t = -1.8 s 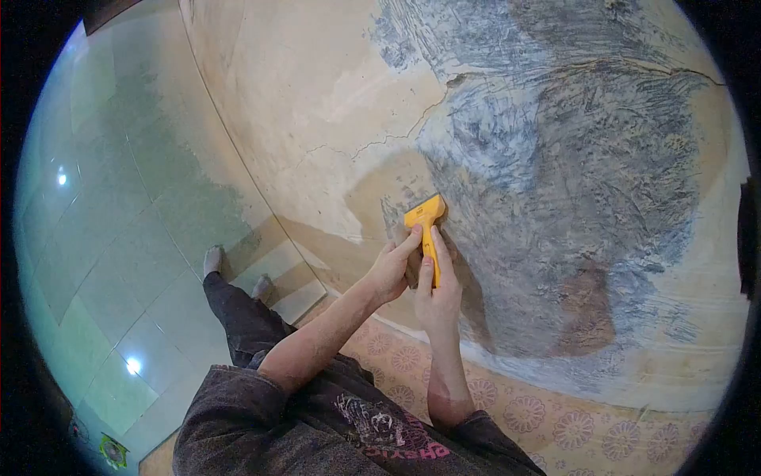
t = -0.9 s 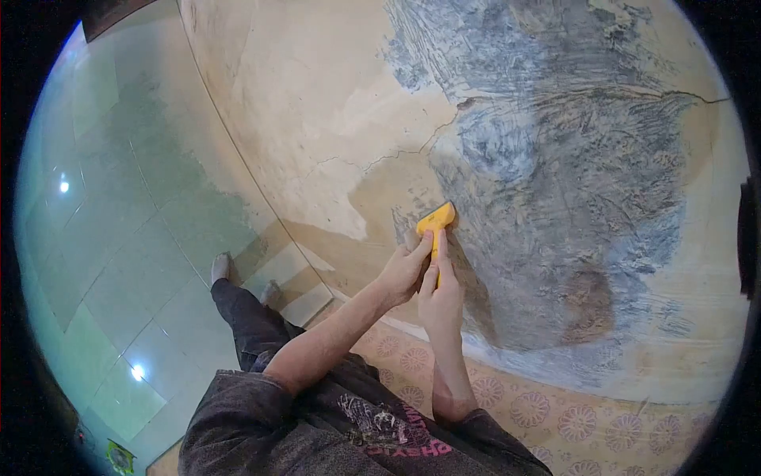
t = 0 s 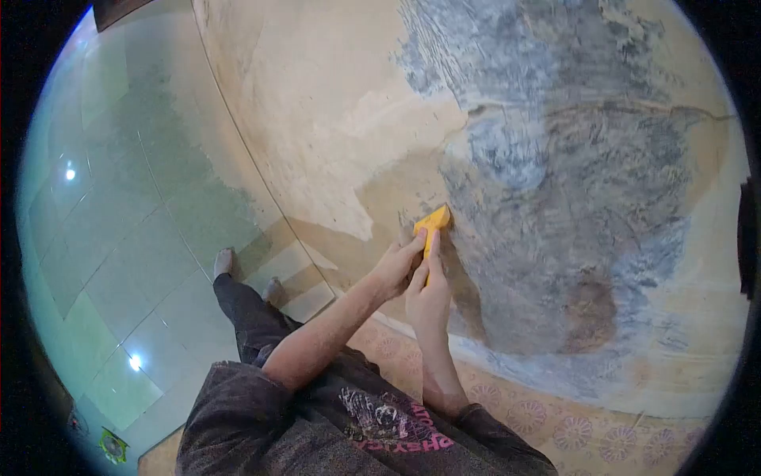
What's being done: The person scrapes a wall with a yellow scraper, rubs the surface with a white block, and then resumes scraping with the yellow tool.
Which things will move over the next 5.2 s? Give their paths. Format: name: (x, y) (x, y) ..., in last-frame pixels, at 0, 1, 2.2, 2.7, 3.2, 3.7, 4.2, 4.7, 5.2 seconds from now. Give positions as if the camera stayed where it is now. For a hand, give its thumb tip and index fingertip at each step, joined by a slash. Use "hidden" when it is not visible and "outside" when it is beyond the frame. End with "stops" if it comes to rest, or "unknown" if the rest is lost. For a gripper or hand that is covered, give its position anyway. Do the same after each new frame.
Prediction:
yellow scraper: (432, 228) (433, 235) (437, 236) (436, 235) (435, 234) (436, 232) (400, 173) (422, 203) (445, 240)
left hand: (426, 233)/(440, 245) (421, 231)/(435, 229) (428, 238)/(436, 245) (425, 230)/(438, 238) (424, 229)/(437, 241) (424, 227)/(435, 238) (386, 173)/(406, 187) (412, 199)/(424, 209) (435, 235)/(447, 249)
right hand: (427, 267)/(436, 237) (430, 266)/(439, 237) (432, 266)/(443, 240) (432, 261)/(447, 237) (429, 260)/(445, 237) (432, 257)/(445, 236) (401, 198)/(408, 180) (419, 232)/(423, 213) (445, 267)/(453, 248)

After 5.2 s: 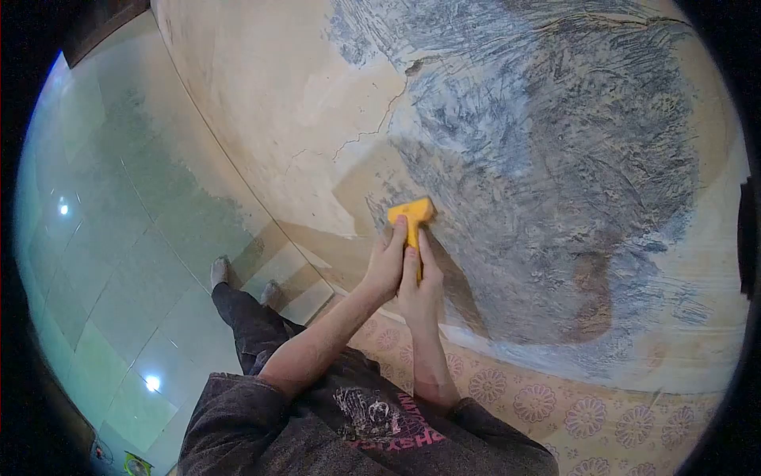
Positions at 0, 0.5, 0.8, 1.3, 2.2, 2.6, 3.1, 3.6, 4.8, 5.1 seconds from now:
yellow scraper: (413, 220) (402, 211) (415, 230) (412, 223) (417, 224) (418, 231) (421, 224) (411, 213) (396, 195) (394, 194)
left hand: (400, 216)/(417, 230) (388, 207)/(403, 218) (404, 228)/(412, 235) (395, 217)/(413, 228) (400, 213)/(412, 222) (403, 223)/(413, 239) (413, 223)/(427, 234) (401, 214)/(420, 227) (390, 196)/(405, 199) (386, 190)/(399, 197)
right hand: (415, 250)/(423, 228) (399, 242)/(410, 221) (413, 262)/(416, 243) (409, 255)/(413, 233) (416, 250)/(417, 229) (415, 258)/(410, 241) (423, 249)/(430, 226) (416, 250)/(423, 223) (401, 234)/(404, 208) (396, 227)/(401, 201)

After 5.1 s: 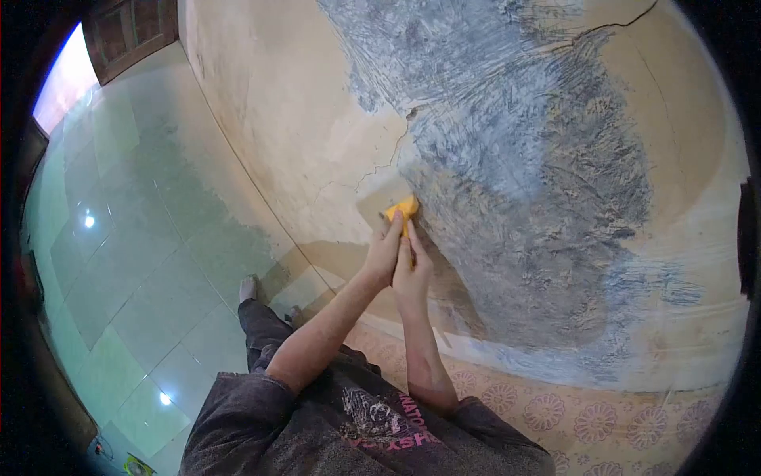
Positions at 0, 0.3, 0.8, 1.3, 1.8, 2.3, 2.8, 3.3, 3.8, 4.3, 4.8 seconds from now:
yellow scraper: (404, 214) (406, 218) (388, 196) (408, 223) (416, 223) (410, 219) (416, 225) (418, 210) (418, 217) (409, 213) (400, 208)
left hand: (397, 211)/(409, 218) (393, 213)/(407, 228) (385, 198)/(399, 212) (405, 225)/(415, 241) (412, 222)/(419, 230) (404, 213)/(418, 222) (409, 222)/(421, 233) (410, 214)/(431, 224) (409, 213)/(430, 229) (402, 214)/(418, 220) (390, 214)/(412, 220)
right hand: (406, 240)/(410, 220) (403, 246)/(408, 225) (395, 224)/(399, 205) (407, 249)/(414, 228) (413, 248)/(417, 232) (409, 243)/(415, 223) (413, 249)/(421, 228) (414, 238)/(421, 217) (416, 246)/(421, 227) (407, 241)/(414, 215) (398, 242)/(402, 216)

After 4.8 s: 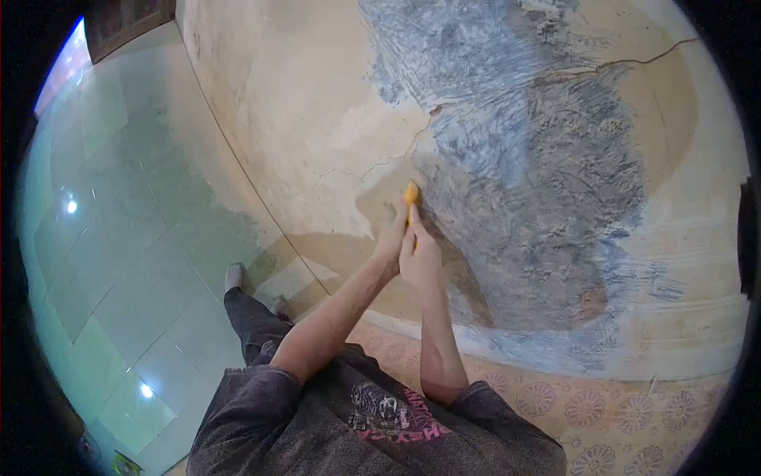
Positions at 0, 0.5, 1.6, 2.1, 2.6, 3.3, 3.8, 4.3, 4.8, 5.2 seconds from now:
yellow scraper: (411, 200) (429, 208) (416, 196) (435, 210) (424, 206) (420, 200) (429, 208) (424, 206) (406, 196) (404, 199)
left hand: (401, 205)/(420, 212) (415, 205)/(427, 211) (404, 197)/(424, 205) (429, 215)/(440, 233) (414, 213)/(428, 227) (410, 202)/(431, 210) (420, 210)/(437, 226) (411, 207)/(428, 222) (407, 202)/(428, 213) (403, 206)/(423, 212)
right hand: (412, 232)/(414, 207) (430, 239)/(431, 213) (415, 228)/(417, 204) (433, 249)/(437, 221) (418, 238)/(422, 213) (417, 232)/(417, 209) (426, 241)/(429, 216) (413, 242)/(422, 211) (412, 228)/(415, 202) (407, 232)/(413, 206)

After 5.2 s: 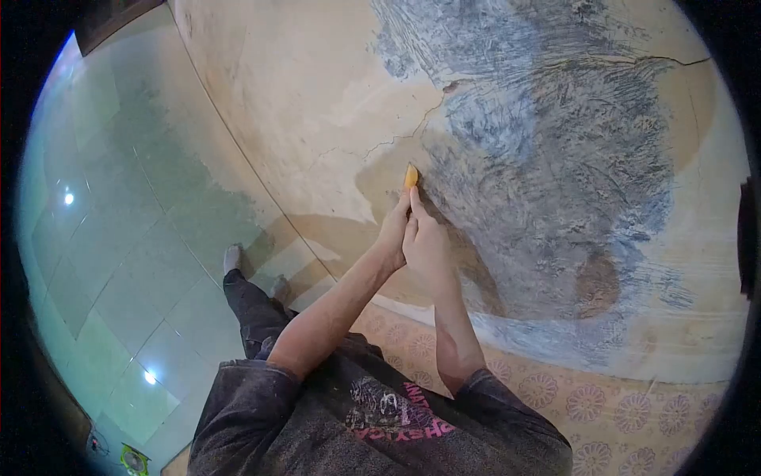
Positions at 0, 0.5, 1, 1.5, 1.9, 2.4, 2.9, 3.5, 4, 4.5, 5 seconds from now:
yellow scraper: (411, 182) (433, 196) (432, 197) (414, 186) (415, 186) (422, 200) (419, 194) (421, 203) stops
left hand: (410, 190)/(431, 197) (423, 198)/(443, 208) (428, 194)/(444, 205) (404, 188)/(422, 200) (405, 187)/(423, 205) (414, 197)/(429, 211) (408, 192)/(424, 203) (407, 196)/(421, 208) (408, 206)/(424, 218) (410, 199)/(421, 203) (411, 204)/(422, 211)
right hand: (415, 219)/(421, 190) (426, 240)/(438, 208) (433, 231)/(438, 200) (408, 225)/(416, 193) (412, 225)/(421, 193) (413, 237)/(426, 208) (407, 232)/(423, 201) (411, 233)/(425, 205) (408, 242)/(420, 217) (409, 232)/(422, 205) (409, 241)/(423, 214)

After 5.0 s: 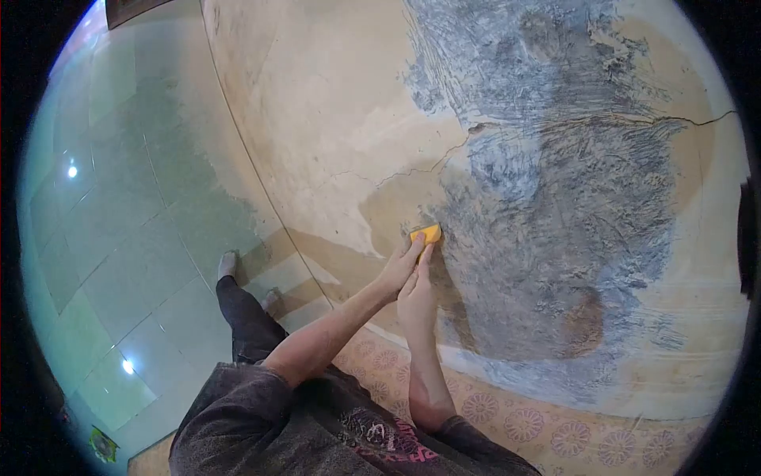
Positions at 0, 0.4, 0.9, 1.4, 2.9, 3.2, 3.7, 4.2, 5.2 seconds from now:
yellow scraper: (426, 239) (424, 239) (422, 239) (422, 243) (431, 262) (428, 257) (420, 243) (402, 214) (418, 237)
left hand: (421, 237)/(430, 245) (417, 232)/(428, 242) (418, 235)/(425, 246) (412, 245)/(426, 257) (425, 261)/(434, 272) (421, 258)/(430, 271) (410, 242)/(423, 255) (392, 214)/(408, 234) (409, 236)/(420, 252)
right hand: (415, 273)/(432, 248) (417, 270)/(433, 246) (419, 269)/(430, 246) (415, 273)/(425, 250) (424, 290)/(441, 266) (425, 285)/(434, 262) (419, 272)/(428, 248) (399, 246)/(404, 222) (411, 267)/(424, 238)

